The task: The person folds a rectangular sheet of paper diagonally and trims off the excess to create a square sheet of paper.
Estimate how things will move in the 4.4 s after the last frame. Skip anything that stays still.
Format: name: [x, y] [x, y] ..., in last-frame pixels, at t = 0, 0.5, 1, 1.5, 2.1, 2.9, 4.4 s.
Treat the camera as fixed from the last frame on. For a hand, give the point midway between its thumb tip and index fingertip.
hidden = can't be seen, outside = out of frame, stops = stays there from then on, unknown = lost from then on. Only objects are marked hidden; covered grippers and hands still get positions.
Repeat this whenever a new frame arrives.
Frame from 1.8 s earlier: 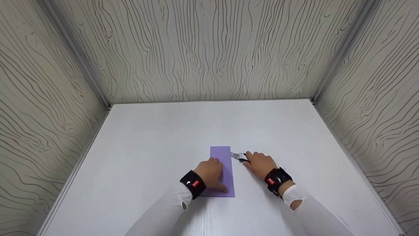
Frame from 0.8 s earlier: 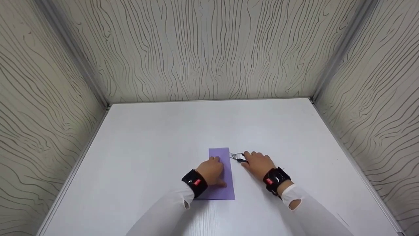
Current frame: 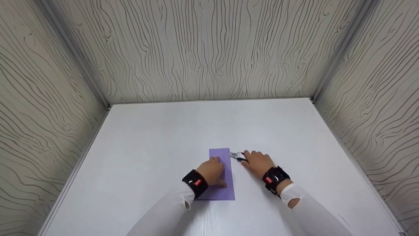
purple paper sheet: [218, 179] [218, 179] [218, 180] [218, 179] [218, 179] [216, 169] [214, 166]
black and green utility knife: [249, 159] [249, 158] [249, 157] [249, 156] [251, 154] [287, 153] [303, 153]
left hand: [228, 184] [228, 184] [227, 185] [227, 186] [227, 185] [222, 172] [211, 189]
right hand: [249, 165] [249, 164] [249, 163] [249, 162] [254, 161] [292, 159] [309, 162]

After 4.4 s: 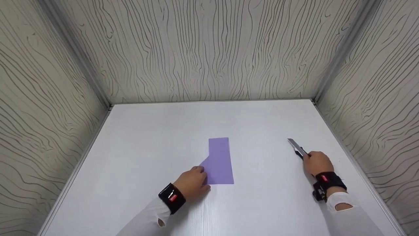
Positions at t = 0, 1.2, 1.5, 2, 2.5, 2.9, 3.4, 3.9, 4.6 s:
purple paper sheet: [214, 167] [216, 163] [218, 163] [219, 162] [222, 163] [222, 163] [223, 160] [223, 159] [222, 154]
purple paper strip: [220, 160] [227, 158] [234, 158] [242, 158] [263, 156] [267, 156] stops
left hand: [211, 189] [219, 184] [218, 187] [217, 185] [215, 179] [215, 176] [216, 176] [218, 176] [215, 159]
right hand: [310, 164] [226, 177] [233, 177] [248, 175] [268, 173] [270, 170] [248, 169] [239, 162] [240, 158]

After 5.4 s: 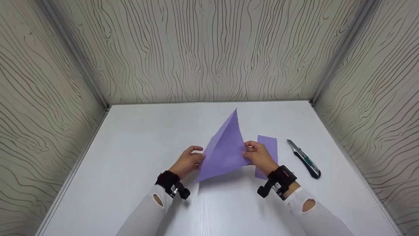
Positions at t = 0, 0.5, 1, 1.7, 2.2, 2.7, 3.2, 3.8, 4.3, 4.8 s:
purple paper sheet: [223, 149] [221, 149] [220, 156] [219, 160] [219, 160] [220, 160] [220, 161] [220, 161] [219, 160] [217, 158]
left hand: [210, 159] [206, 160] [206, 164] [212, 171] [219, 173] [218, 175] [211, 179] [206, 182] [207, 182] [206, 176]
right hand: [246, 157] [250, 164] [249, 173] [248, 173] [230, 169] [224, 169] [234, 160] [239, 153] [258, 151] [261, 162]

